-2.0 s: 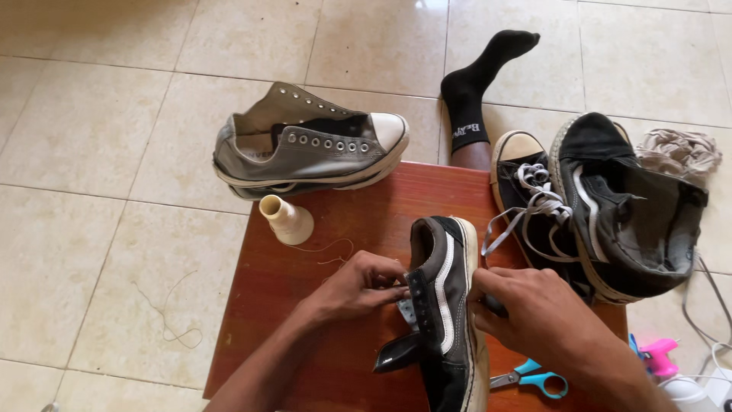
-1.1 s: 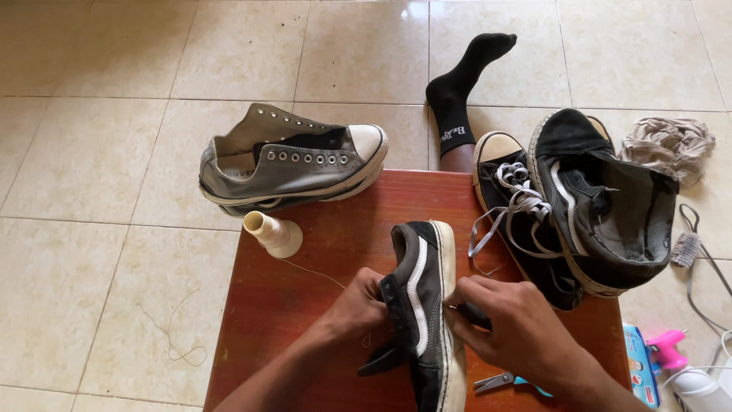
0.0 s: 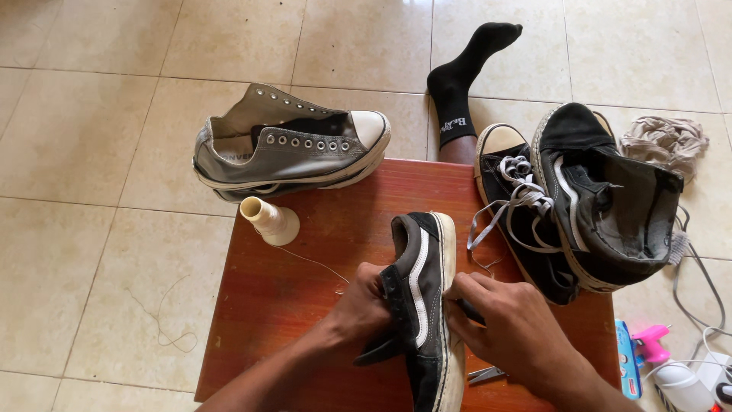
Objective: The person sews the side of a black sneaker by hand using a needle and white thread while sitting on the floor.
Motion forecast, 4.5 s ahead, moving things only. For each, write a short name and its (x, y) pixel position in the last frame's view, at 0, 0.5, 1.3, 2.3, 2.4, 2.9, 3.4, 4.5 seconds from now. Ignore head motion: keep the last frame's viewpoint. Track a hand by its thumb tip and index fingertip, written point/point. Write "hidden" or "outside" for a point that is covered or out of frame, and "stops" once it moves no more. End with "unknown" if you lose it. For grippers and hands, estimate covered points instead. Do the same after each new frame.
black-handled stitching awl: (470, 310) (473, 307) (537, 305) (501, 302) (510, 301) (517, 275) (526, 280) (494, 289)
white sewing thread: (334, 272) (334, 272) (479, 297) (467, 299) (467, 299) (473, 292) (474, 290) (466, 290)
left hand: (423, 305)/(406, 309) (417, 305)/(415, 304) (430, 303)/(434, 297) (418, 298)/(407, 305) (420, 292)/(402, 300) (391, 299)/(382, 295) (400, 289)/(382, 292) (387, 291)/(376, 288)
right hand: (451, 306)/(457, 303) (465, 303)/(476, 305) (498, 311)/(543, 306) (470, 310)/(472, 309) (471, 313)/(494, 321) (477, 275)/(476, 290) (489, 289)/(495, 285) (463, 297)/(466, 297)

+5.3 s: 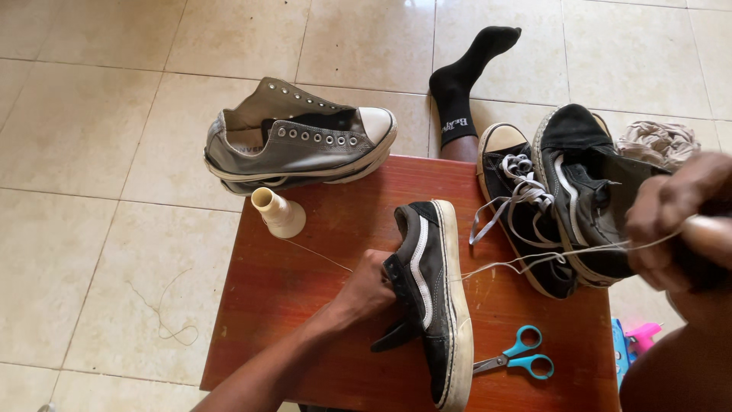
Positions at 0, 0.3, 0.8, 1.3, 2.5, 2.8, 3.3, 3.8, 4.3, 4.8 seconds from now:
black sneaker with white side stripe: (432, 300) (430, 297) (448, 289) (438, 294) (440, 293) (442, 294) (434, 293) (432, 293) (440, 298) (440, 298)
black-handled stitching awl: (698, 261) (609, 300) (511, 290) (630, 290) (551, 290) (580, 350) (564, 327) (493, 288) (513, 297) (533, 293)
white sewing thread: (526, 262) (503, 286) (469, 277) (502, 280) (484, 278) (493, 309) (486, 303) (456, 285) (471, 300) (485, 292)
left hand: (395, 282)/(383, 281) (404, 280)/(388, 286) (400, 282)/(387, 285) (396, 281)/(386, 284) (394, 279)/(382, 283) (398, 277)/(384, 283) (391, 256)/(373, 274) (390, 258)/(373, 273) (365, 243)/(361, 264) (364, 236)/(350, 240)
right hand: (685, 227)/(678, 228) (562, 299)/(562, 302) (479, 290)/(483, 274) (598, 296)/(593, 299) (508, 296)/(509, 291) (533, 357)/(549, 358) (530, 339)/(528, 325) (459, 291)/(456, 282) (485, 309)/(485, 312) (495, 300)/(497, 305)

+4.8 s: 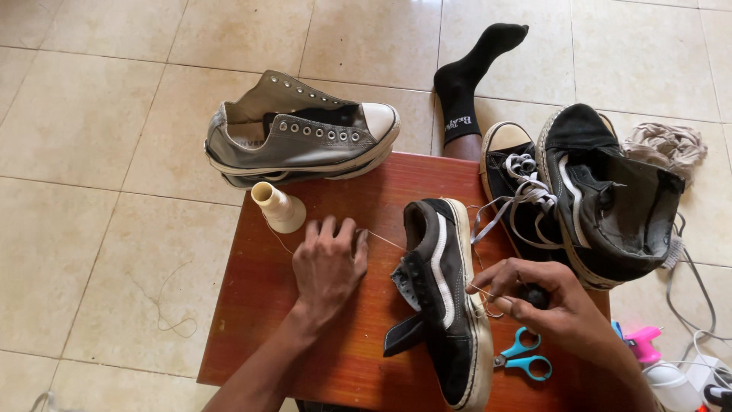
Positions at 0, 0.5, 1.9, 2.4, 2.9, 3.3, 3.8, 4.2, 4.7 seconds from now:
black-handled stitching awl: (533, 295) (540, 297) (524, 297) (510, 292) (499, 289) (498, 289) (474, 279) (456, 272) (500, 279)
white sewing thread: (485, 293) (492, 295) (477, 296) (328, 252) stops
left hand: (364, 234)/(350, 236) (419, 279)/(424, 249) (420, 263)/(411, 278) (427, 289)/(421, 277) (432, 289)/(422, 280) (433, 289)/(421, 281) (434, 285)/(410, 282) (427, 291)/(423, 278) (404, 294)/(423, 292)
right hand: (495, 301)/(496, 307) (501, 302)/(502, 311) (493, 304)/(492, 313) (497, 285)/(475, 260) (472, 293)/(473, 285) (472, 292)/(472, 288) (466, 275)/(463, 284) (451, 277)/(462, 278) (479, 284)/(488, 284)

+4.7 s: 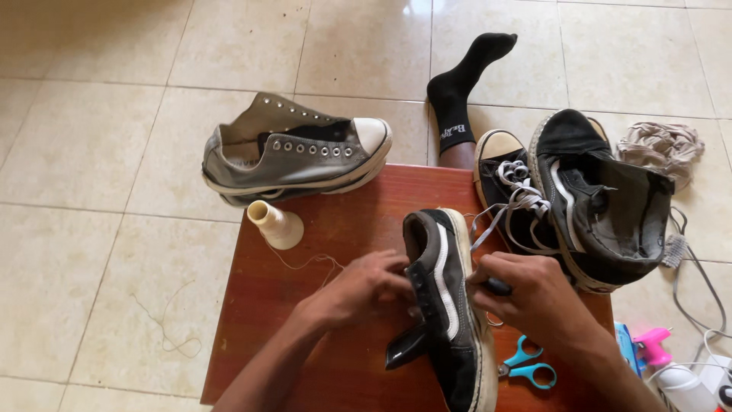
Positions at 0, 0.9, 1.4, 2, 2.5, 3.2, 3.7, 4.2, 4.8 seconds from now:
black-handled stitching awl: (495, 286) (488, 294) (483, 297) (481, 297) (476, 291) (530, 292) (509, 290) (494, 295) (529, 290)
white sewing thread: (320, 262) (329, 273) (328, 273) (331, 273) (333, 274) (482, 292) (477, 294) (462, 289) (482, 293)
left hand: (401, 304)/(419, 302) (429, 290)/(427, 294) (424, 282)/(420, 293) (422, 295)/(422, 286) (438, 293)/(428, 299) (423, 283)/(403, 291) (420, 287)/(406, 293) (418, 283)/(403, 293) (415, 281)/(394, 286)
right hand: (474, 292)/(483, 292) (470, 292)/(472, 292) (466, 293)/(470, 292) (466, 296)/(471, 293) (466, 291)/(479, 281) (500, 302)/(530, 287) (474, 296)/(471, 281) (458, 296)/(459, 284) (492, 295)/(509, 309)

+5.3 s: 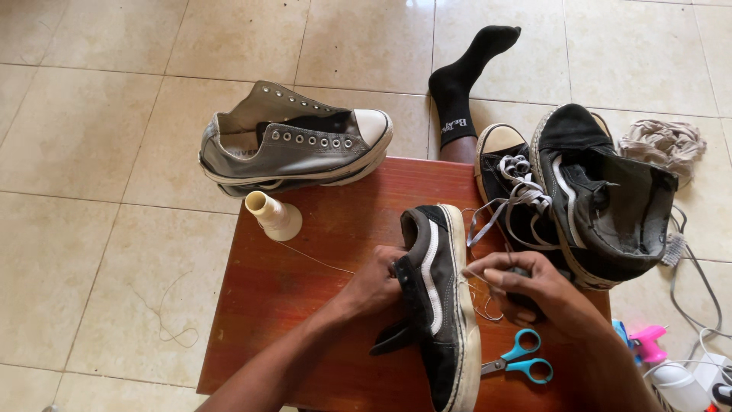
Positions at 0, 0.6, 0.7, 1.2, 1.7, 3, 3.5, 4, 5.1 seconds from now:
black-handled stitching awl: (518, 278) (519, 271) (518, 274) (497, 289) (541, 282) (481, 214) (494, 250) (629, 232) (506, 277)
white sewing thread: (482, 290) (486, 287) (486, 287) (475, 288) (486, 287) (455, 255) (458, 248) (492, 223) (460, 252)
right hand: (488, 274)/(467, 276) (491, 277)/(493, 264) (492, 281)/(493, 281) (475, 287)/(470, 271) (531, 295)/(531, 294) (433, 214)/(432, 175) (463, 251)/(462, 244) (577, 229)/(565, 222) (472, 268)/(459, 261)

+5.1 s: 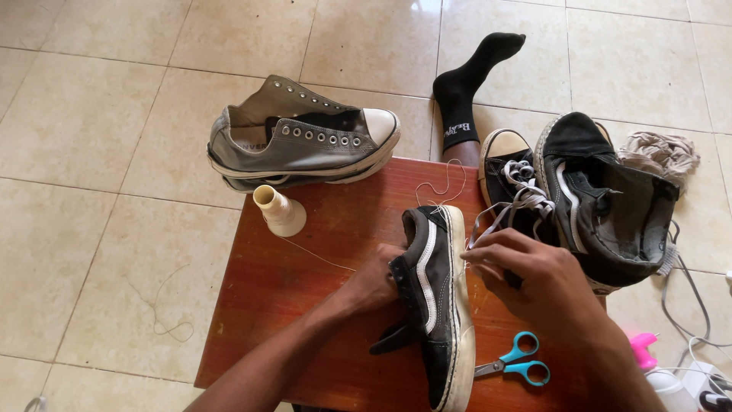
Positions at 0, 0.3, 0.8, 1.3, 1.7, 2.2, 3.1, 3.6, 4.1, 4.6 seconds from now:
black-handled stitching awl: (511, 277) (508, 268) (520, 275) (525, 282) (520, 284) (507, 299) (534, 279) (530, 277) (531, 265) (500, 296)
white sewing thread: (464, 252) (464, 255) (469, 260) (471, 260) (470, 259) (459, 278) (478, 256) (476, 256) (449, 196) (449, 196)
left hand: (413, 273)/(402, 281) (423, 274)/(407, 282) (411, 270)/(398, 284) (369, 236)/(357, 244) (391, 248)/(389, 236) (436, 302)/(437, 287) (425, 283)/(418, 280) stops
right hand: (477, 267)/(464, 260) (465, 262)/(469, 260) (478, 272)/(487, 282) (484, 275)/(488, 284) (481, 275)/(478, 281) (461, 292)/(461, 305) (495, 269)/(495, 285) (491, 267)/(490, 279) (499, 257)/(513, 229) (474, 299)/(468, 284)

